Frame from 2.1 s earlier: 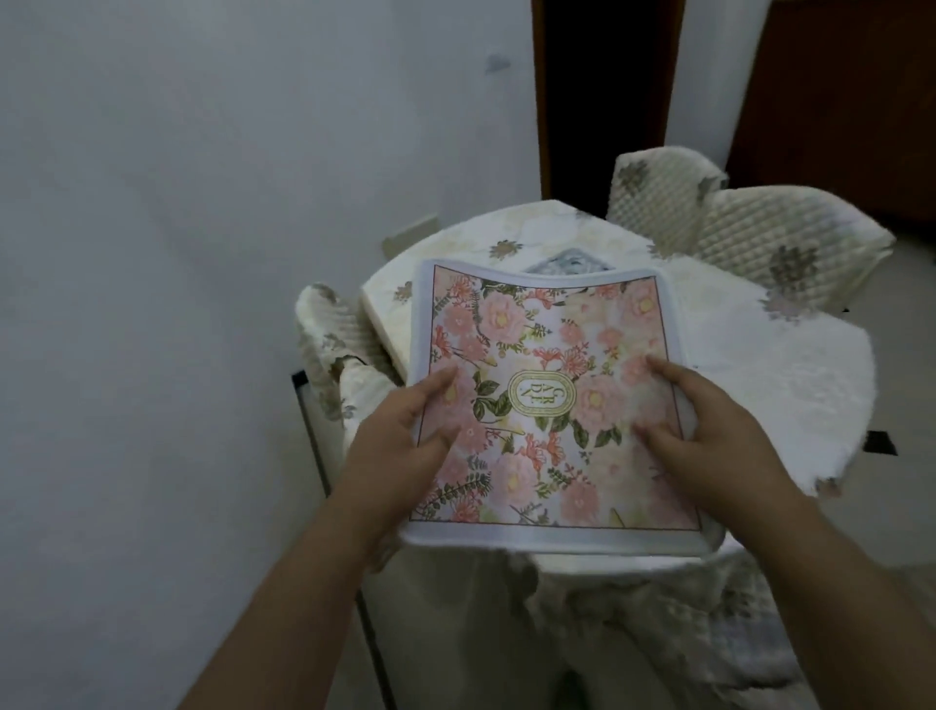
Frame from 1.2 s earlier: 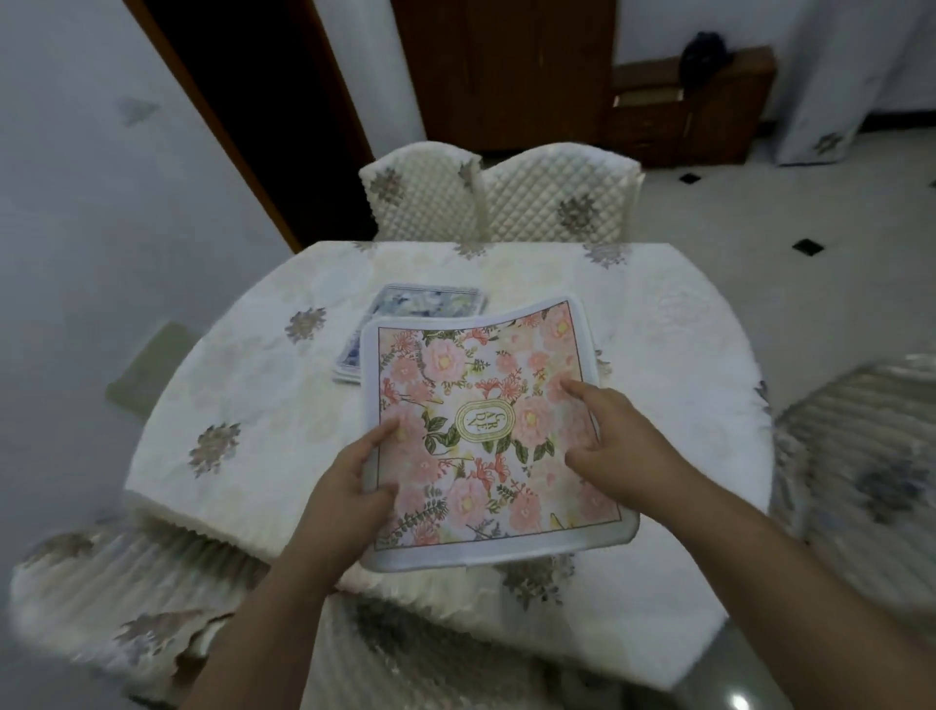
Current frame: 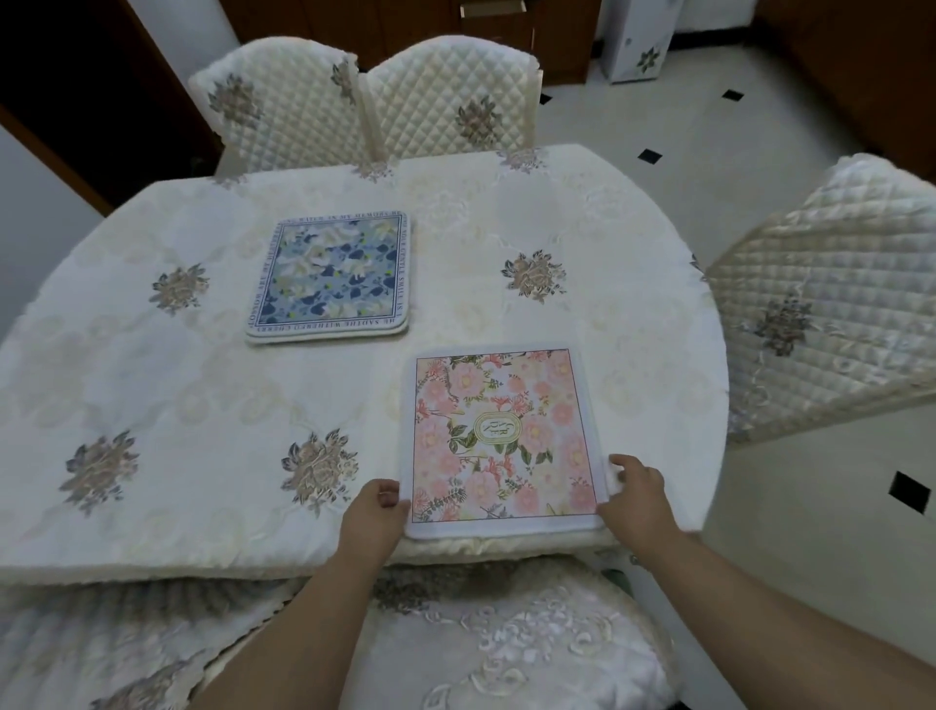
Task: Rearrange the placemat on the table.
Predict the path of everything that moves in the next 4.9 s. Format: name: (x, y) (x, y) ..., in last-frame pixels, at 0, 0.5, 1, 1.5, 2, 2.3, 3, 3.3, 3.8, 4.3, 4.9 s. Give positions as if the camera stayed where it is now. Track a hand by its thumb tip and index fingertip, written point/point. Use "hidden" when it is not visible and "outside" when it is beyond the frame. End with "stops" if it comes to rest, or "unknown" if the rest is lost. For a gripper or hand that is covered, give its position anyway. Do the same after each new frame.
blue floral placemat: (333, 271) (333, 271) (333, 271) (333, 271) (333, 271) (333, 271) (364, 304) (391, 326) (439, 330) (735, 309) outside
left hand: (407, 505)/(398, 492) (477, 523)/(470, 474) (486, 422)/(463, 385) (478, 386)/(444, 353) (409, 353)/(389, 323) (404, 345)/(394, 317) (424, 360)/(430, 344) (361, 362)/(330, 346) (373, 358)/(373, 328) (645, 344)/(645, 287) outside
right hand: (604, 511)/(611, 461) (565, 529)/(565, 478) (539, 420)/(551, 383) (545, 378)/(556, 346) (486, 346)/(486, 331) (437, 324)/(437, 315) (413, 322)/(412, 294) (437, 347)/(420, 317) (516, 348)/(501, 309) (874, 372)/(886, 298) outside

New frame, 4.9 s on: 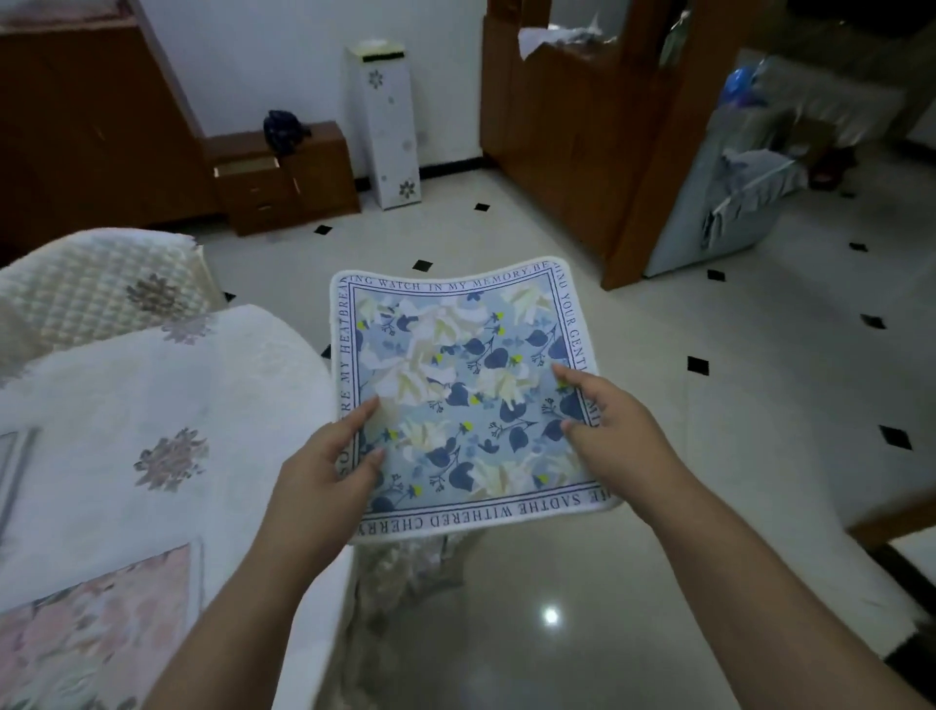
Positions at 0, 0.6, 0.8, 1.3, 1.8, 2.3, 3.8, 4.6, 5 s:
blue floral placemat: (465, 395) (449, 301) (420, 280) (333, 329) (312, 369) (243, 418) (247, 442) stops
left hand: (380, 444)/(374, 394) (393, 338)/(382, 308) (374, 318)/(358, 291) (337, 357)/(303, 349) (359, 396)/(311, 380) (293, 439)/(249, 441) (312, 439)/(274, 464) (206, 460)/(162, 510) (232, 418)/(183, 448)
right hand: (569, 420)/(552, 363) (520, 296)/(501, 258) (484, 268)/(462, 235) (383, 285)/(351, 267) (346, 305)/(309, 298) (278, 346)/(243, 354) (302, 385)/(269, 379) (204, 415)/(176, 403) (227, 370)/(198, 364)

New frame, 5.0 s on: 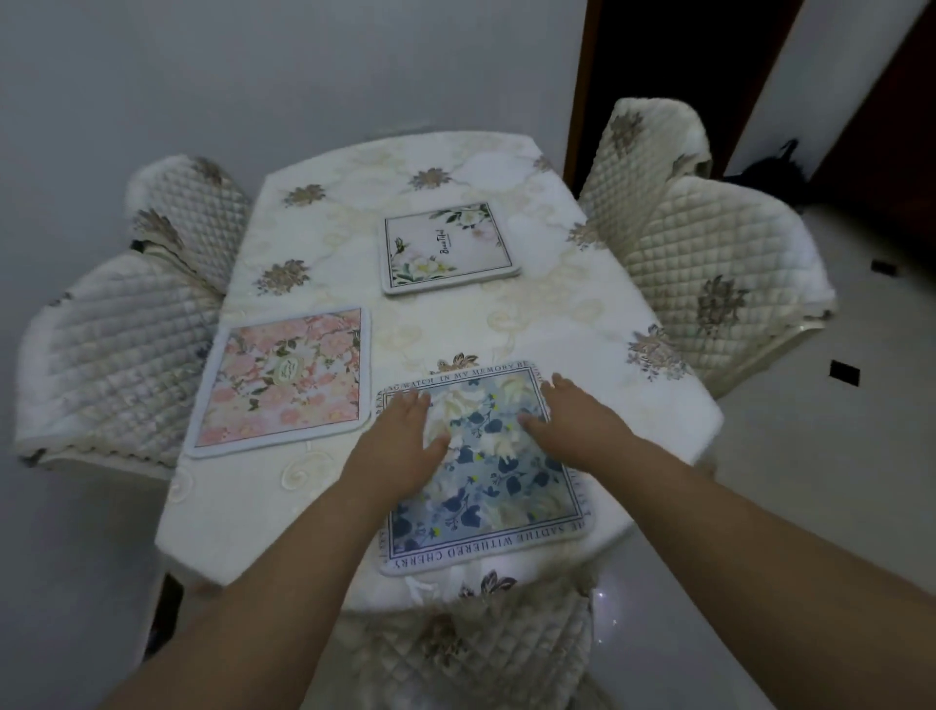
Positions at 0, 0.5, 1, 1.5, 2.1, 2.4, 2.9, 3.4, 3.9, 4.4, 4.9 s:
white placemat with corner roses and script lettering: (445, 244) (445, 244) (445, 244) (445, 244) (445, 244) (445, 244) (445, 244) (445, 244) (448, 243) (445, 245) (427, 228)
left hand: (446, 431)/(420, 389) outside/(852, 577) outside outside outside outside (782, 132)/(733, 134) (609, 151)/(575, 155) (499, 244)/(486, 273) (484, 246)/(476, 262) (469, 233)/(458, 240)
right hand: (521, 411)/(549, 375) outside unknown

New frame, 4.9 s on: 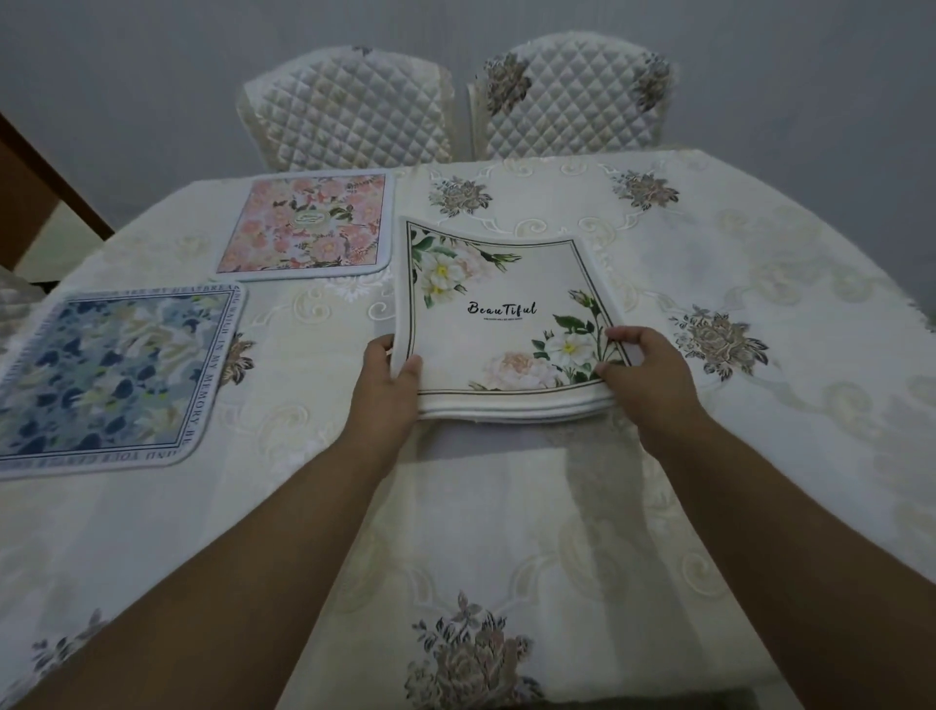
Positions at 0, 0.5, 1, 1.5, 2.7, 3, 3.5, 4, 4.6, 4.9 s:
white placemat with corner roses and script lettering: (502, 316) (510, 320) (354, 476) (294, 533) (325, 529) (333, 528) (322, 533) stops
green placemat with yellow and peach flowers: hidden hidden (516, 325) (516, 325) (528, 305) stops
left hand: (414, 354)/(407, 340) (422, 357)/(411, 346) (213, 570)/(206, 556) (126, 648)/(113, 634) (180, 565)/(198, 545) (193, 577)/(196, 527) (208, 582)/(221, 513) (302, 486)/(301, 432) (310, 487)/(303, 429) (269, 521)/(246, 460)
right hand: (599, 364)/(608, 333) (599, 383)/(605, 359) (466, 513)/(479, 476) (404, 590)/(405, 535) (490, 394)/(492, 376) (393, 471)/(403, 426) (344, 535)/(375, 470) (348, 461)/(379, 411) (350, 461)/(382, 404) (397, 482)/(434, 427)

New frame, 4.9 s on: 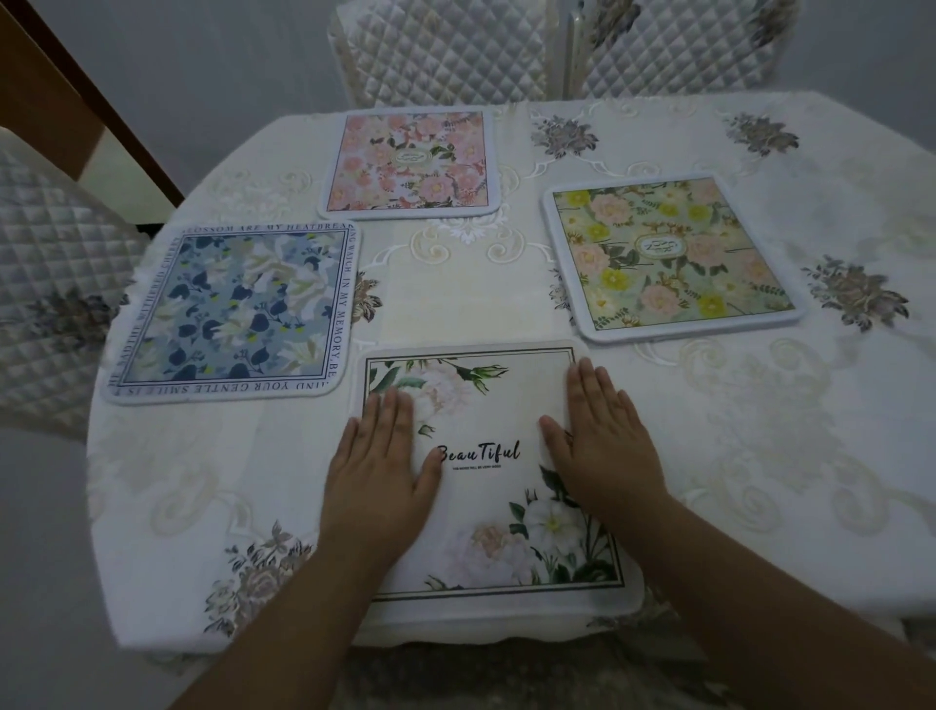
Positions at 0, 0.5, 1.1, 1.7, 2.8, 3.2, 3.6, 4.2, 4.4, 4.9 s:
green placemat with yellow and peach flowers: (661, 249) (661, 249) (674, 247) (807, 401) outside outside outside (918, 417) (899, 420) (916, 428)
left hand: (433, 449)/(401, 392) (543, 355)/(516, 313) (615, 311)/(594, 281) (754, 467)/(767, 400) unknown
right hand: (551, 418)/(579, 367) (718, 339)/(728, 316) (777, 308)/(782, 317) outside/(934, 403) unknown

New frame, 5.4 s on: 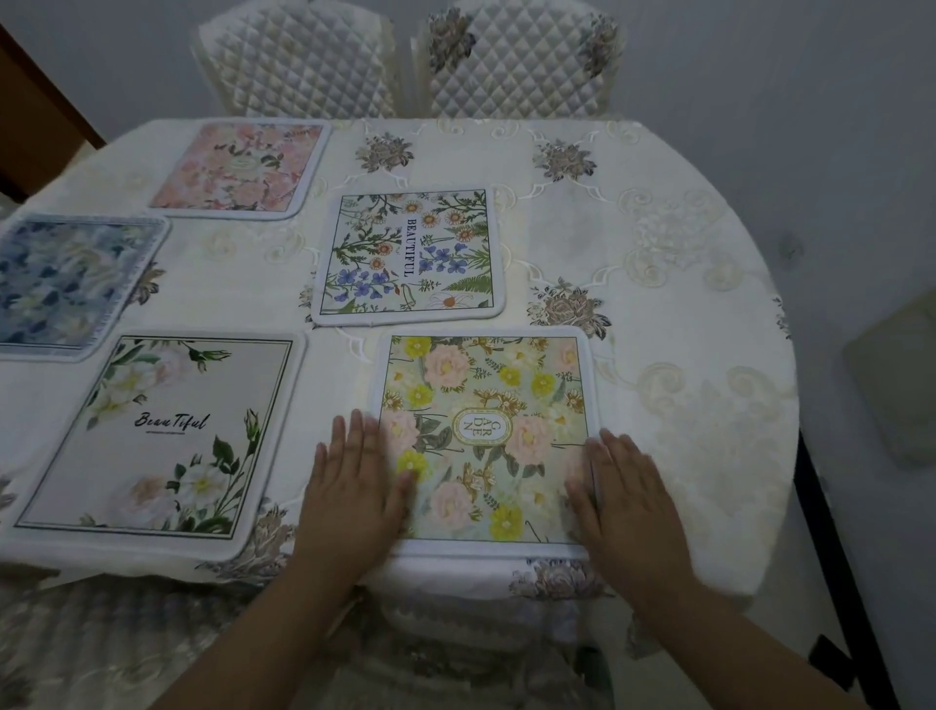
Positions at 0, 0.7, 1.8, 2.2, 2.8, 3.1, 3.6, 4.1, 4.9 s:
wildflower placemat with BEAUTIFUL in capitals: (409, 250) (409, 250) (464, 325) (515, 374) (764, 491) outside hidden outside outside
left hand: (405, 469)/(367, 418) (419, 348)/(388, 319) (382, 382)/(370, 370) (417, 434)/(392, 403) (645, 650)/(680, 540) unknown
right hand: (577, 484)/(594, 442) (559, 346)/(580, 316) (552, 386)/(531, 360) (602, 441)/(580, 382) outside unknown

